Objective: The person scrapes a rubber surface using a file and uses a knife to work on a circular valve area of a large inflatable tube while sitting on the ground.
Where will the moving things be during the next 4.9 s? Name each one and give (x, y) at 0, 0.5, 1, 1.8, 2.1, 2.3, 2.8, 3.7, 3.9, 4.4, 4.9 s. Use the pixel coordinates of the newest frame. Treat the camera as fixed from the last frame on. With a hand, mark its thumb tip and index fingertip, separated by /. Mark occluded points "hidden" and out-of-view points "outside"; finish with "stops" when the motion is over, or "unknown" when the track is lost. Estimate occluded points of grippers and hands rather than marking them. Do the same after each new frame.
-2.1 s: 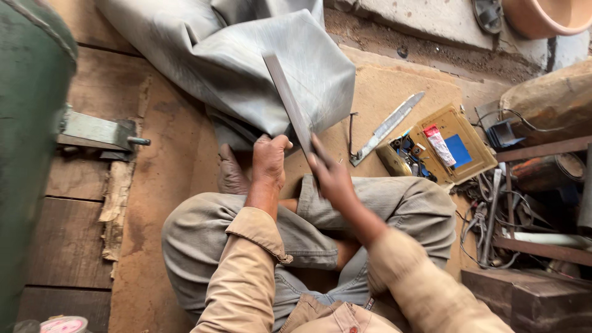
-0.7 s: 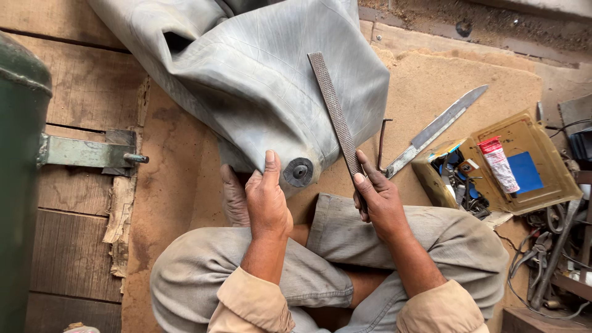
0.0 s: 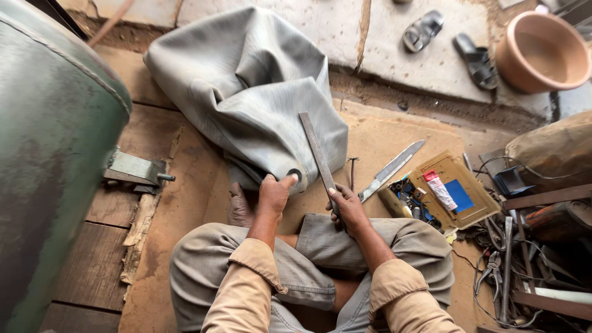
flat metal file: (320, 166) (321, 164) (310, 172) (313, 187) (313, 187) (312, 186) (315, 198) (312, 214) (287, 143) (302, 191) (319, 213)
gray rubber inner tube: (253, 95) (252, 97) (255, 96) (255, 111) (256, 112) (255, 112) (257, 115) stops
left hand: (294, 176)/(287, 179) (288, 162)/(277, 176) (272, 157)/(281, 173) (278, 162)/(285, 181) (278, 162)/(283, 180) (276, 164)/(282, 179) (276, 164)/(275, 180) (276, 161)/(284, 177) stops
right hand: (330, 189)/(328, 182) (327, 187)/(327, 177) (324, 206)/(322, 194) (327, 228)/(326, 212) (326, 228)/(326, 211) (325, 228)/(325, 211) (334, 245)/(338, 222) (329, 259)/(332, 236) (300, 187)/(306, 170) (318, 241)/(322, 219) (333, 258)/(335, 237)

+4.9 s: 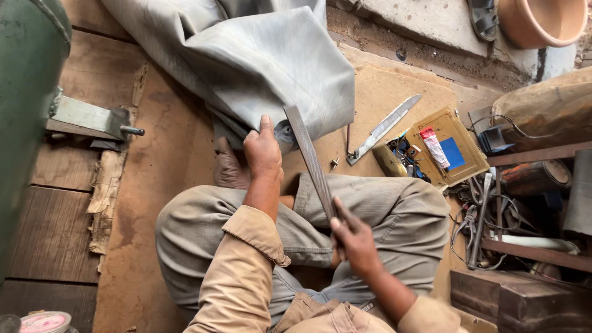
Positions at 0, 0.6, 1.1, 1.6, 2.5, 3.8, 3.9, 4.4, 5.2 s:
flat metal file: (315, 171) (314, 160) (303, 94) (306, 129) (300, 127) (306, 136) (308, 134) (308, 131) (311, 122)
gray rubber inner tube: (248, 53) (248, 54) (247, 55) (249, 58) (251, 55) (240, 26) (237, 22) (233, 22) (243, 46)
left hand: (264, 114)/(275, 133) (264, 115)/(274, 135) (266, 115)/(275, 130) (280, 121)/(281, 133) (269, 125)/(275, 139) (262, 94)/(264, 104) (257, 89)/(261, 102) (265, 106)/(272, 122) (268, 114)/(275, 114)
right hand: (332, 218)/(332, 195) (331, 210)/(333, 189) (313, 144)/(318, 124) (319, 175)/(321, 155) (314, 173)/(307, 168) (321, 173)/(311, 166) (322, 172)/(313, 166) (317, 165)/(312, 159) (319, 166)/(314, 160)

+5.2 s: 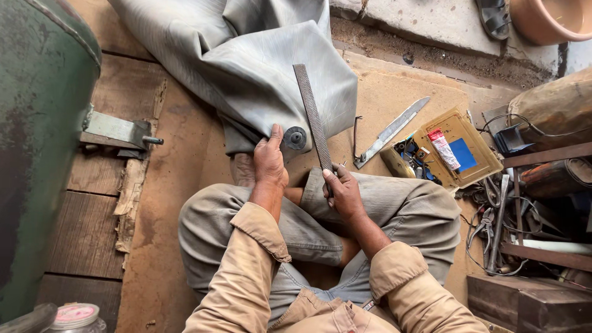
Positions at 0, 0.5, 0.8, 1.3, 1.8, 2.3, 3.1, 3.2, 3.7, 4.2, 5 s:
flat metal file: (316, 129) (337, 179) (298, 99) (330, 170) (325, 147) (312, 107) (316, 137) (316, 143) (317, 144) (322, 133) (352, 116)
gray rubber inner tube: (250, 60) (256, 66) (253, 64) (257, 68) (258, 68) (254, 66) (255, 75) (262, 82) (265, 86) (249, 61) (243, 51)
left hand: (275, 122)/(282, 122) (278, 125)/(286, 127) (278, 122)/(286, 126) (280, 123)/(288, 136) (280, 123)/(290, 126) (279, 123)/(287, 125) (273, 133)/(281, 136) (270, 139)/(276, 140) (274, 138)/(282, 144) (280, 123)/(288, 137) (275, 111)/(286, 126)
right hand: (325, 170)/(321, 164) (356, 222)/(353, 199) (312, 145)/(318, 125) (348, 215)/(348, 191) (343, 189)/(344, 170) (324, 152)/(329, 133) (333, 173)/(327, 175) (331, 182)/(326, 184) (324, 184)/(323, 188) (324, 176)/(331, 178) (340, 159)/(344, 163)

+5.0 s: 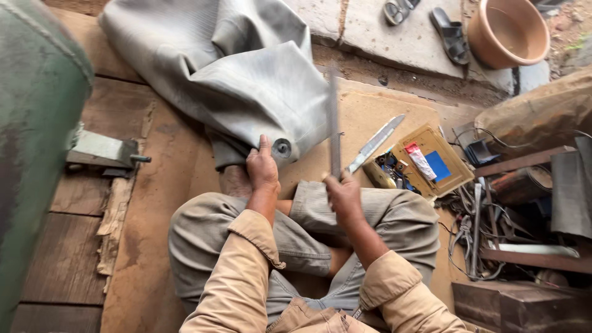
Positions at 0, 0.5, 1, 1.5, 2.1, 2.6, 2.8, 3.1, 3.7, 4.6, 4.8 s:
flat metal file: (335, 132) (305, 160) (295, 149) (299, 152) (301, 148) (307, 165) (312, 170) (321, 183) (292, 145) (297, 123) (316, 177)
gray rubber inner tube: (231, 74) (228, 70) (234, 62) (231, 61) (233, 62) (232, 80) (234, 80) (237, 85) (235, 83) (239, 85) (241, 89)
left hand: (262, 129)/(272, 143) (261, 138)/(270, 145) (261, 141)/(267, 145) (262, 142)/(269, 144) (276, 132)/(269, 145) (271, 130)/(279, 135) (271, 131)/(278, 136) (274, 135)/(281, 139) (275, 136)/(282, 141) (277, 139)/(279, 139) (278, 140)/(279, 141)
right hand: (325, 173)/(329, 177) (301, 192)/(310, 197) (297, 194)/(305, 195) (296, 192)/(303, 193) (297, 182)/(301, 180) (309, 210)/(311, 199) (327, 210)/(328, 192) (340, 225)/(340, 203) (304, 179)/(306, 161) (310, 162)/(315, 144) (334, 215)/(335, 196)

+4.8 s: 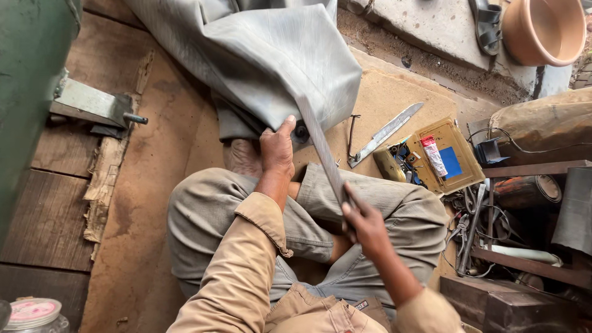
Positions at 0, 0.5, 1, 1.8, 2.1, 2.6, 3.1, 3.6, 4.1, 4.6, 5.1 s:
flat metal file: (327, 161) (315, 101) (302, 96) (309, 96) (324, 155) (329, 161) (314, 97) (304, 88) (315, 128) (331, 171) (313, 104)
gray rubber inner tube: (256, 50) (244, 27) (248, 39) (250, 40) (257, 50) (257, 47) (256, 52) (265, 61) (270, 72) (266, 68) (255, 57)
right hand: (342, 204)/(343, 183) (323, 143)/(329, 122) (310, 136)/(315, 115) (322, 141)/(327, 121) (334, 198)/(337, 176) (344, 200)/(345, 182) (328, 142)/(332, 125) (317, 132)/(321, 112) (329, 176)/(331, 151) (345, 212)/(347, 191) (326, 149)/(329, 129)

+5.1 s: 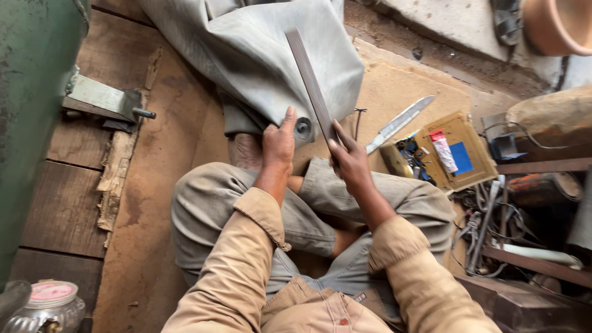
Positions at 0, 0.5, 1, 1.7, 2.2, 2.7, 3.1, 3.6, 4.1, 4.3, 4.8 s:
flat metal file: (317, 98) (322, 115) (312, 111) (320, 119) (318, 130) (324, 162) (321, 99) (311, 75) (308, 116) (315, 80) (309, 106)
gray rubber inner tube: (259, 51) (264, 53) (269, 60) (262, 56) (257, 42) stops
left hand: (290, 108)/(294, 119) (284, 112)/(291, 119) (276, 116)/(283, 117) (278, 112)/(286, 114) (294, 135)/(293, 122) stops
right hand: (330, 143)/(334, 123) (333, 151)/(328, 160) (328, 156)/(326, 167) (327, 148)/(326, 162) (336, 166)/(328, 174) (340, 201)/(337, 178) (330, 140)/(333, 119) (320, 116)/(323, 98) (321, 161)/(322, 142) (324, 119)/(328, 101) (318, 146)/(320, 127)

